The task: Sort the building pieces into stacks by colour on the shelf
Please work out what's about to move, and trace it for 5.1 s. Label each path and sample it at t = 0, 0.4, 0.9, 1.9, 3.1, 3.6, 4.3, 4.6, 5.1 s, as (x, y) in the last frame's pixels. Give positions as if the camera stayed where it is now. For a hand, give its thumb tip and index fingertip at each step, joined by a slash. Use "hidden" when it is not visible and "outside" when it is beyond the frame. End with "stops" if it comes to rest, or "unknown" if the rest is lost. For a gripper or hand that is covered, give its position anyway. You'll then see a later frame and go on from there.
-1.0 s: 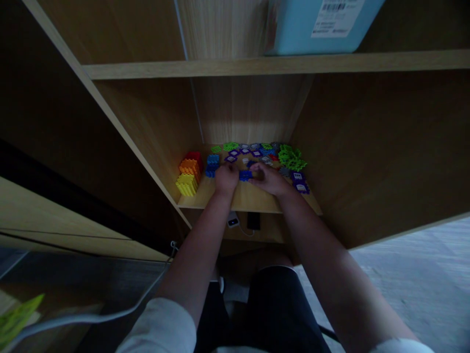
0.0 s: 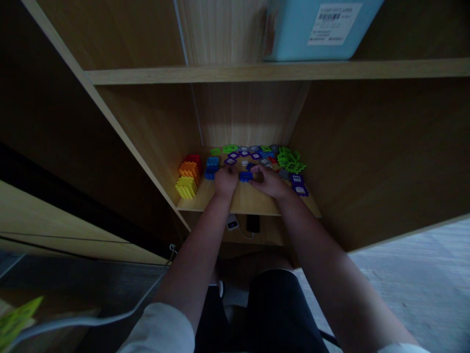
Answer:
dark blue building piece: (250, 166) (250, 166) (253, 168) (244, 164) (243, 169) (245, 172) stops
left hand: (233, 167)/(236, 171) (233, 166)/(236, 171) (234, 166)/(236, 171) (243, 163)/(244, 166) (239, 163)/(245, 162) (228, 160)/(233, 164) (232, 162)/(236, 166) stops

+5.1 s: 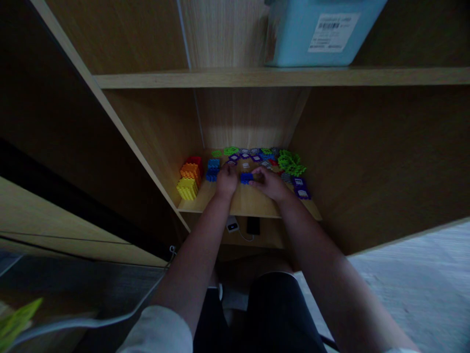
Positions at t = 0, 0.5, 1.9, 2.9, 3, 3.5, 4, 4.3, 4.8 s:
dark blue building piece: hidden hidden hidden (253, 145) (252, 145) (243, 164) (244, 171) (245, 172) (247, 174)
left hand: (234, 164)/(237, 168) (233, 164)/(237, 168) (235, 165)/(239, 170) (234, 163)/(240, 168) (234, 161)/(241, 168) (234, 160)/(239, 167) (240, 162)/(242, 167) (244, 163)/(245, 170) (229, 160)/(236, 167)
right hand: (250, 182)/(252, 174) (250, 182)/(252, 174) (259, 158)/(256, 149) (258, 154)/(255, 149) (256, 157)/(251, 148) (252, 177)/(246, 170) (248, 178)/(242, 174) (248, 179)/(246, 177) (251, 178)/(254, 170)

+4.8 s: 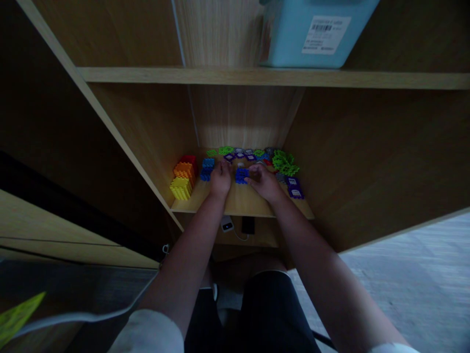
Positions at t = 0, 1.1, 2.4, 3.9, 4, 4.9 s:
stack of dark blue building pieces: (241, 179) (241, 178) (241, 178) (241, 178) (241, 178) (217, 189)
left hand: (223, 159)/(231, 167) (230, 162)/(235, 171) (230, 162)/(235, 170) (230, 163)/(235, 168) (230, 163)/(234, 168) (250, 297)/(239, 299)
right hand: (245, 178)/(249, 170) (245, 181)/(247, 171) (246, 185)/(245, 169) (244, 185)/(246, 169) (244, 185)/(246, 169) (222, 196)/(222, 177)

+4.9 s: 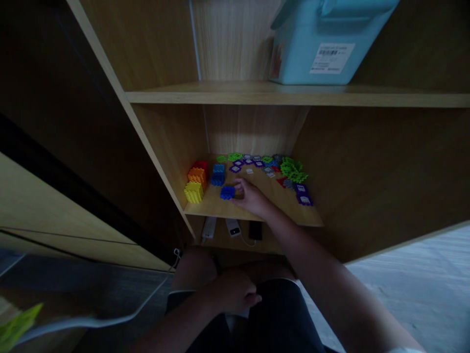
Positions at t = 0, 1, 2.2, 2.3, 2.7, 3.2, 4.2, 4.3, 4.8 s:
stack of dark blue building pieces: (228, 193) (214, 194) stops
lime green building piece: hidden hidden (284, 175) (284, 175) (284, 175) (284, 176) (259, 179) (259, 179) (249, 180)
left hand: (259, 302)/(248, 303) (245, 285)/(241, 287) (240, 284)/(236, 285) (240, 284)/(236, 285) (253, 281)/(249, 283) (257, 193)/(255, 191) (246, 187)/(246, 182) (244, 186)/(245, 181) (238, 188)/(244, 179)
right hand: (231, 200)/(232, 182) (255, 189)/(254, 186) (247, 189)/(242, 186) (244, 190)/(241, 190) (259, 181)/(257, 180) (270, 181)/(278, 175) (261, 183)/(264, 182) (261, 183)/(265, 181) (248, 185)/(250, 178)

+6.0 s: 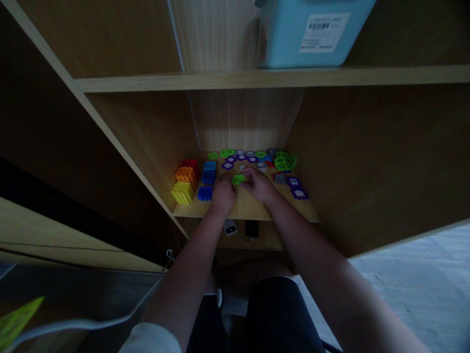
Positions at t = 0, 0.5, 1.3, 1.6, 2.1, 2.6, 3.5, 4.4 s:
lime green building piece: hidden hidden hidden hidden (281, 164) (249, 172) (239, 172) (241, 177)
left hand: (230, 184)/(236, 178) (229, 185)/(235, 178) (229, 184)/(233, 179) (230, 183)/(233, 179) (232, 184)/(236, 177) (247, 183)/(243, 169) (233, 176)/(234, 174) (232, 172)/(234, 169)
right hand: (241, 184)/(241, 173) (243, 183)/(243, 172) (259, 175)/(260, 171) (274, 170)/(279, 166) (279, 167)/(281, 162) (254, 172)/(255, 166) (241, 187)/(236, 179) (242, 179)/(248, 170)

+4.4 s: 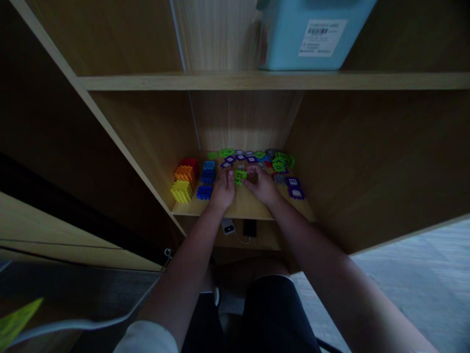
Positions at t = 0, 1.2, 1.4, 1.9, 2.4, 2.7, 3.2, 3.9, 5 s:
lime green building piece: (278, 167) (278, 167) (278, 167) (278, 167) (281, 168) (283, 169) (238, 171) (237, 171) (238, 177)
left hand: (232, 172)/(233, 169) (230, 170)/(233, 172) (231, 171)/(232, 173) (231, 170)/(232, 172) (230, 171)/(231, 172) (231, 170)/(232, 173) (230, 170)/(236, 177) (233, 175)/(232, 184) (229, 176)/(231, 175)
right hand: (241, 179)/(247, 170) (240, 182)/(242, 173) (240, 182)/(242, 172) (240, 182)/(242, 173) (262, 172)/(267, 170) (263, 171)/(268, 167) (246, 179)/(238, 178) (243, 180)/(243, 176) (242, 182)/(247, 171)

